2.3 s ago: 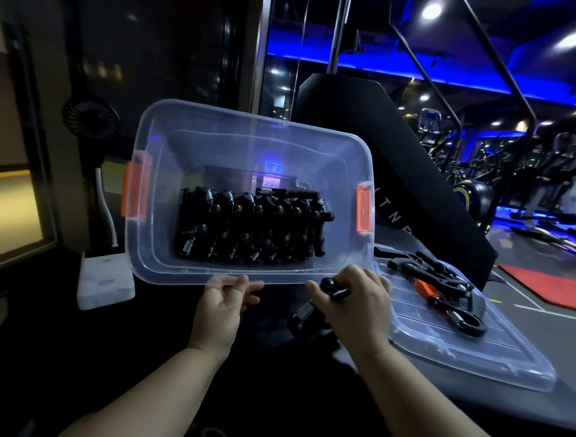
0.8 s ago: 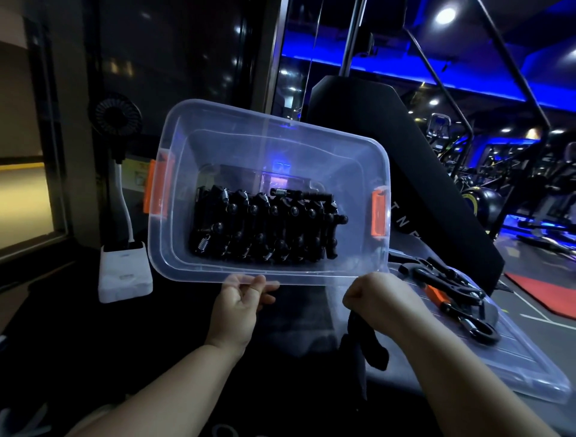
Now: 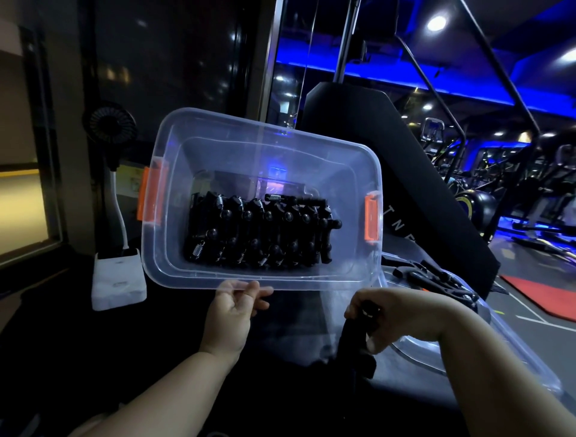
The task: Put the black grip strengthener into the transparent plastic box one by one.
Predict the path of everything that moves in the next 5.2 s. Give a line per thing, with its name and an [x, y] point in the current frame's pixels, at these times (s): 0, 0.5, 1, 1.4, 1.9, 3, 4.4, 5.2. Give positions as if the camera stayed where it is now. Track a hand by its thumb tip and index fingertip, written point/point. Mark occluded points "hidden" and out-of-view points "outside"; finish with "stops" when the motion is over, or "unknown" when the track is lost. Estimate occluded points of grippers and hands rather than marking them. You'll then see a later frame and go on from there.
transparent plastic box with orange latches: [262, 201] [264, 204] [264, 202] [264, 203] [264, 204] [273, 205] [263, 203] [264, 202]
black grip strengthener: [358, 338] [336, 328] [320, 314] [318, 314] [305, 233] [219, 188] [225, 190] [225, 190]
left hand: [254, 280]/[252, 286] [255, 281]/[254, 286] [254, 280]/[252, 286] [255, 281]/[253, 287] [258, 280]/[251, 286] [260, 293]/[252, 297] [251, 282]/[247, 285] [252, 279]/[249, 285]
right hand: [368, 353]/[348, 320] [328, 323]/[345, 310] [317, 305]/[336, 300] [326, 321]/[321, 300] [319, 246]/[317, 228] [226, 186]/[223, 179] [346, 266]/[349, 261] [392, 312]/[408, 338]

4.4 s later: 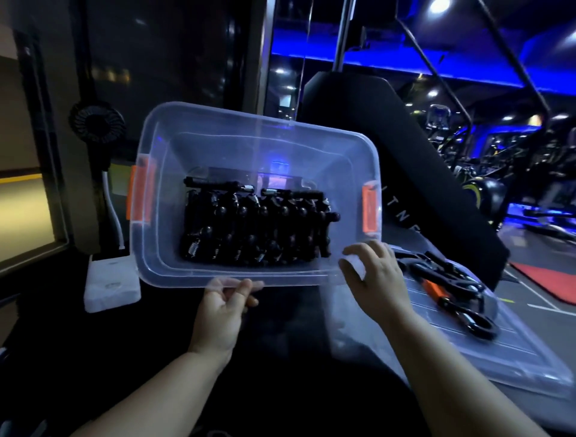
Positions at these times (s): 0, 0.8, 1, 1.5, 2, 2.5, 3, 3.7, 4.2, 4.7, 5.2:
transparent plastic lid: [472, 329] [481, 333] [483, 340] [478, 345] stops
black grip strengthener: [468, 317] [468, 317] [468, 317] [463, 324] [458, 330] [448, 350] [430, 354] [325, 316] [323, 320] [316, 241] [287, 189]
right hand: [344, 260]/[347, 255] [393, 306]/[411, 332] [391, 313]/[411, 342] [423, 313]/[436, 323] [440, 326]/[473, 321] [436, 335]/[452, 343] [421, 312]/[436, 333] [308, 312]/[346, 296] [308, 318]/[308, 292] [312, 240]/[315, 221] [291, 197]/[290, 184]

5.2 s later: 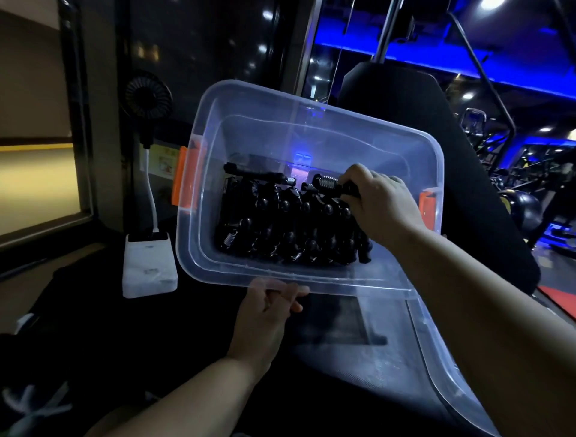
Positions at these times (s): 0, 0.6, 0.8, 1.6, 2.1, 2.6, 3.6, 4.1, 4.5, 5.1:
black grip strengthener: [340, 187] [324, 174] [320, 177] [321, 181] [338, 181] stops
black grip strengthener: [483, 320] [483, 320] [483, 320] [483, 320] [483, 320] [470, 310] [471, 343] [466, 354] [467, 344] [424, 331]
right hand: [345, 196]/[345, 182] [327, 181]/[325, 172] [326, 182]/[324, 175] [319, 177]/[323, 175] [333, 213]/[345, 198] [452, 304]/[460, 295] [445, 358]/[465, 342] [433, 366]/[456, 349] [456, 339]/[454, 340] [439, 299]/[430, 253]

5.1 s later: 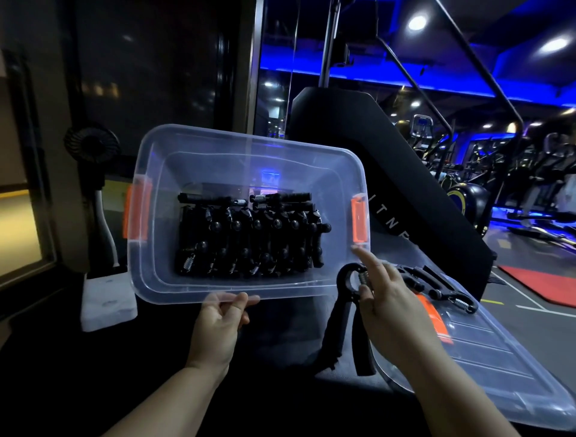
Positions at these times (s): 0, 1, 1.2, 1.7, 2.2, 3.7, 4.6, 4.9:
black grip strengthener: [349, 315] [335, 320] [327, 321] [263, 205] [215, 180] [212, 191] stops
black grip strengthener: [407, 278] [407, 278] [407, 278] [407, 278] [407, 278] [407, 278] [391, 274] [390, 277]
right hand: [362, 287]/[348, 249] [331, 324]/[350, 300] [334, 325]/[341, 302] [271, 208]/[264, 192] [226, 183]/[222, 175] [270, 250]/[277, 237] [380, 285]/[382, 272] [376, 285]/[382, 290]

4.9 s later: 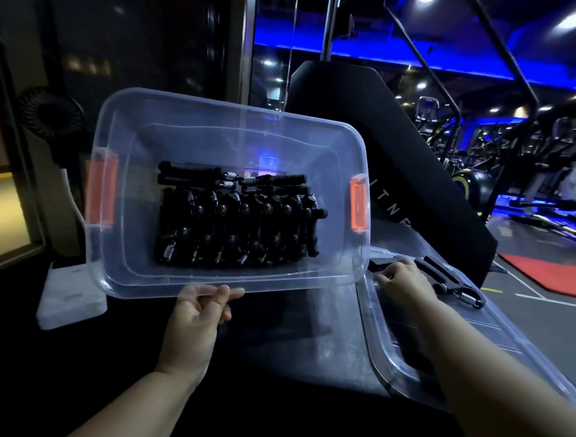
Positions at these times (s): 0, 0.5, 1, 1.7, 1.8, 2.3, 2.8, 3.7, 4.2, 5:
black grip strengthener: [392, 268] [384, 293] [390, 303] [375, 311] [373, 312] [364, 326] [339, 333] [295, 235] [233, 164] [195, 161]
right hand: [376, 277]/[382, 282] [370, 311]/[380, 310] [374, 315]/[398, 292] [366, 334]/[382, 302] [369, 335]/[380, 300] [366, 338]/[372, 303] [362, 342]/[349, 301] [309, 258]/[322, 237] [249, 172]/[254, 161] [209, 155]/[218, 159]

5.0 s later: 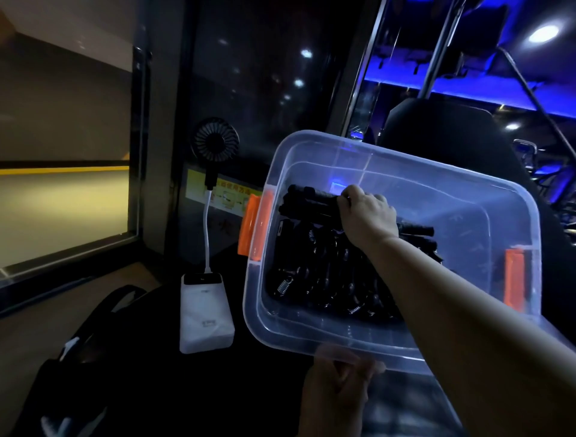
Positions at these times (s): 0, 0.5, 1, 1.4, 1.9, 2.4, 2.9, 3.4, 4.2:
black grip strengthener: outside outside outside outside outside outside outside outside [467, 244]
left hand: [382, 371]/[358, 365] [380, 366]/[357, 364] [366, 354]/[356, 357] [363, 353]/[356, 358] [366, 351]/[358, 357] [364, 353]/[358, 359] [365, 354]/[357, 359] [364, 354]/[358, 359] [366, 358]/[363, 365]
right hand: [342, 195]/[347, 200] [337, 210]/[364, 190] [442, 286]/[464, 264] [574, 388]/outside [539, 396]/[539, 406] outside outside [568, 380]/outside [449, 248]/[445, 233]

